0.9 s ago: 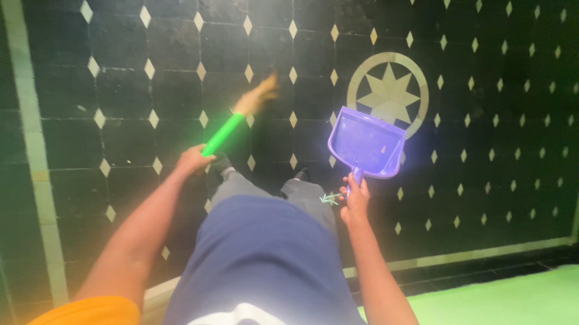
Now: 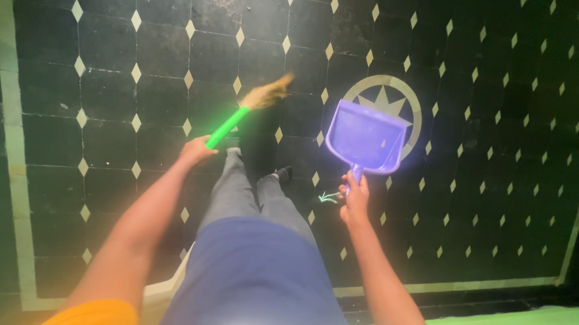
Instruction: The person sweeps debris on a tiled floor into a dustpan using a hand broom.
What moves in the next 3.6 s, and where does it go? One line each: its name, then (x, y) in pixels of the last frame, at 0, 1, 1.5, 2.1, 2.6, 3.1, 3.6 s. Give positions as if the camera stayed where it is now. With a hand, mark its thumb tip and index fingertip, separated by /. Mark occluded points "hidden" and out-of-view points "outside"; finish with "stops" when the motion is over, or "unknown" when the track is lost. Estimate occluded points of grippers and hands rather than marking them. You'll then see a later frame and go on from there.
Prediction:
green-handled grass broom: (241, 114) (212, 77) (193, 68) (148, 35) (135, 13) (134, 71) (154, 24)
purple plastic dustpan: (365, 140) (356, 86) (370, 103) (343, 87) (330, 77) (319, 76) (312, 60)
left hand: (218, 152)/(213, 137) (189, 117)/(185, 105) (156, 120)/(151, 100) (124, 109)/(111, 85) (125, 74)/(121, 61) (144, 139)/(127, 126) (160, 81)/(155, 75)
right hand: (350, 174)/(351, 170) (334, 118)/(337, 117) (343, 131)/(346, 131) (320, 121)/(323, 121) (312, 116)/(315, 116) (303, 113)/(306, 112) (296, 100)/(301, 100)

